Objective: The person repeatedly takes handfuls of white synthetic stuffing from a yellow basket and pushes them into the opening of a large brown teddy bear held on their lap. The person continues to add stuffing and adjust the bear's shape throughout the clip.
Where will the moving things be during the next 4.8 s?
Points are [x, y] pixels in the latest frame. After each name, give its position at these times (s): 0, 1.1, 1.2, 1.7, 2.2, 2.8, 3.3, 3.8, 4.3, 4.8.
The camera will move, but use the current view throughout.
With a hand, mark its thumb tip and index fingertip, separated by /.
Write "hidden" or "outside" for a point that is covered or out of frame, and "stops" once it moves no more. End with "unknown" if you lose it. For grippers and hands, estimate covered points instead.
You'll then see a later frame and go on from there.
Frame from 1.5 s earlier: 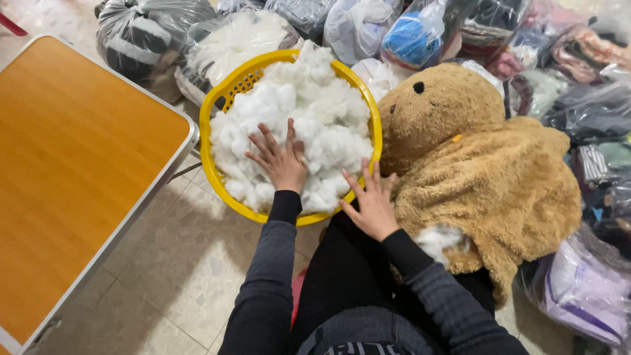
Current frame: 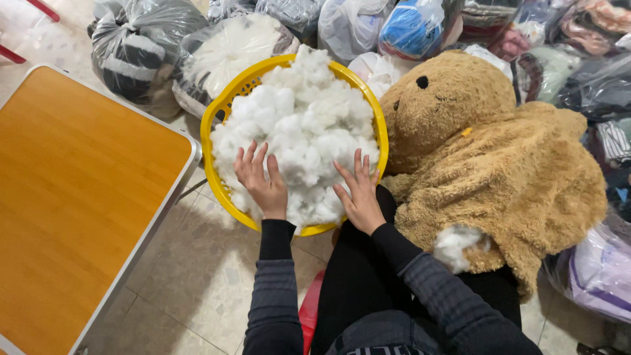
left hand: [272, 156]/[266, 145] [288, 138]/[271, 122] [291, 138]/[277, 123] [292, 133]/[280, 118] [281, 130]/[272, 112] [306, 165]/[293, 147] [390, 230]/[391, 209] [443, 271]/[453, 252] [442, 261]/[454, 250] [432, 277]/[450, 274]
right hand: [335, 188]/[335, 164] [326, 158]/[310, 139] [328, 152]/[321, 146] [331, 157]/[330, 155] [320, 168]/[307, 143] [320, 198]/[321, 165] [392, 254]/[395, 221] [467, 276]/[476, 254] [451, 280]/[461, 256] [448, 278]/[443, 255]

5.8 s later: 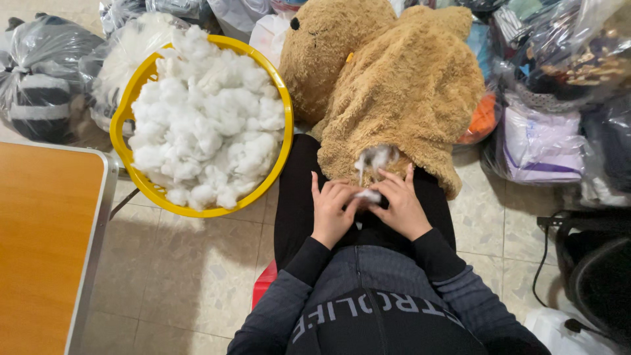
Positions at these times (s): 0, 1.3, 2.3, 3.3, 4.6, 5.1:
large brown teddy bear: [388, 87] [375, 78] [375, 78] [390, 87] [390, 78] [389, 78]
tiny tuft of white stuffing: [368, 196] [289, 180] hidden hidden hidden hidden
left hand: [360, 198]/[361, 190] [233, 179]/[216, 167] [248, 176]/[228, 162] [361, 162]/[366, 149] [365, 188]/[373, 184] [361, 183]/[368, 165]
right hand: [371, 205]/[372, 190] [300, 181]/[296, 174] [280, 173]/[275, 168] [376, 163]/[384, 141] [376, 188]/[384, 157] [382, 180]/[385, 172]

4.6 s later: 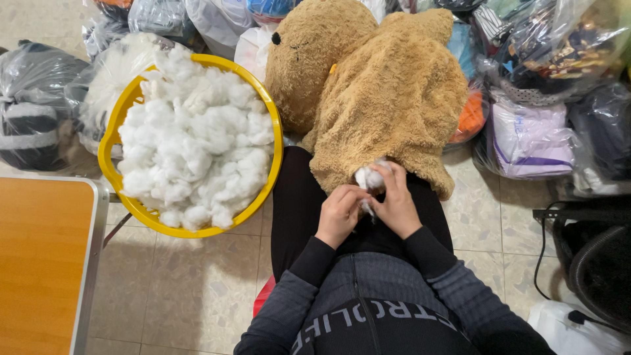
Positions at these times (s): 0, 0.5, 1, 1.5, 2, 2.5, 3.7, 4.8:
small wad of white stuffing: [369, 179] [370, 179] [371, 192] [371, 209] [366, 211] [354, 214] hidden hidden
left hand: [358, 200]/[365, 196] [354, 195]/[360, 177] [359, 183]/[367, 173] [356, 220]/[366, 212] [372, 224]/[369, 193] [355, 216]/[354, 207] [254, 174]/[211, 164] [244, 176]/[216, 166]
right hand: [369, 198]/[375, 168] [375, 190]/[377, 182] [369, 208]/[372, 199] [369, 201]/[364, 180] [367, 221]/[368, 205] [363, 224]/[361, 206] [305, 210]/[296, 192] [273, 212]/[259, 185]

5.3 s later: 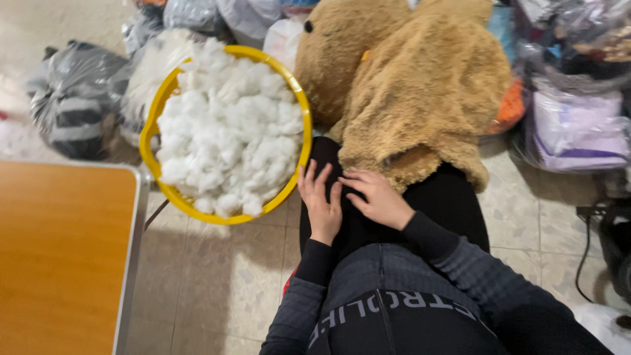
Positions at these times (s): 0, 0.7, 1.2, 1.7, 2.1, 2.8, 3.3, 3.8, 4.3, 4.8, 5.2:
large clump of white stuffing: hidden hidden hidden hidden [394, 171] [404, 186] [384, 191] [377, 185] [386, 191] [393, 182] [385, 176]
left hand: [338, 183]/[329, 167] [379, 159]/[367, 156] [370, 154]/[366, 153] [366, 155]/[362, 157] [365, 156]/[362, 155] [394, 191]/[407, 166] [386, 194]/[386, 179] [373, 190]/[372, 174] [384, 195]/[382, 176] [387, 196]/[375, 162] [380, 195]/[375, 173]
right hand: [351, 196]/[343, 180] [403, 157]/[397, 140] [387, 168]/[387, 151] [387, 160]/[389, 160] [400, 176]/[405, 171] [403, 196]/[411, 186] [403, 167]/[404, 149] [396, 144]/[399, 145] [419, 175]/[419, 173] [406, 199]/[406, 195] [385, 198]/[384, 191]

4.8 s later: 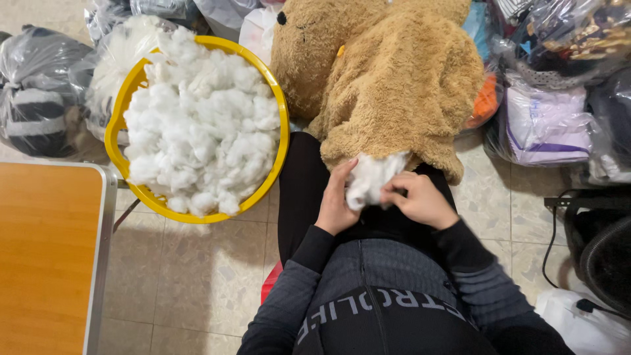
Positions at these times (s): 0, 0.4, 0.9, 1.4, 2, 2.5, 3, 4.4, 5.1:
large clump of white stuffing: [373, 179] [365, 174] [362, 177] [353, 175] [370, 183] [360, 177] [354, 178] [353, 180] [323, 182]
left hand: [366, 194]/[355, 159] [361, 192]/[355, 170] [352, 188]/[351, 174] [345, 186]/[345, 171] [361, 190]/[355, 176] [367, 200]/[341, 157] [331, 179]/[323, 164] [331, 186]/[326, 164] [301, 182]/[290, 159]
right hand: [385, 197]/[386, 193] [365, 196]/[364, 189] [385, 173]/[397, 149] [371, 156]/[367, 153] [381, 196]/[388, 188] [360, 198]/[367, 188] [376, 190]/[378, 155] [383, 181]/[377, 159] [362, 184]/[357, 178]

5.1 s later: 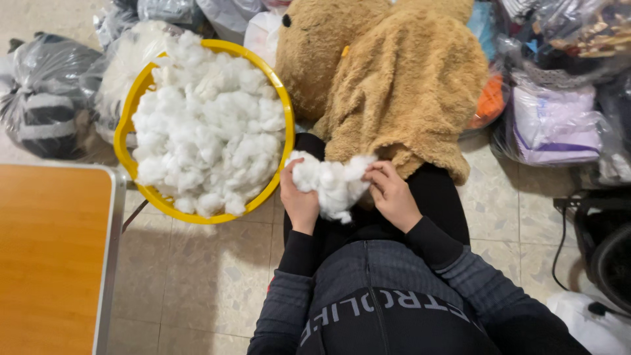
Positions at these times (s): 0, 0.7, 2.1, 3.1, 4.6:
large clump of white stuffing: [332, 183] [235, 166] [246, 133] [240, 129] [240, 129]
left hand: [311, 183]/[300, 160] [228, 192]/[198, 174] [265, 177]/[239, 167] [250, 191]/[251, 195] [265, 176]/[214, 169]
right hand: [371, 186]/[366, 180] [251, 176]/[249, 158] [267, 162]/[280, 152] [271, 160]/[265, 148] [274, 163]/[279, 158]

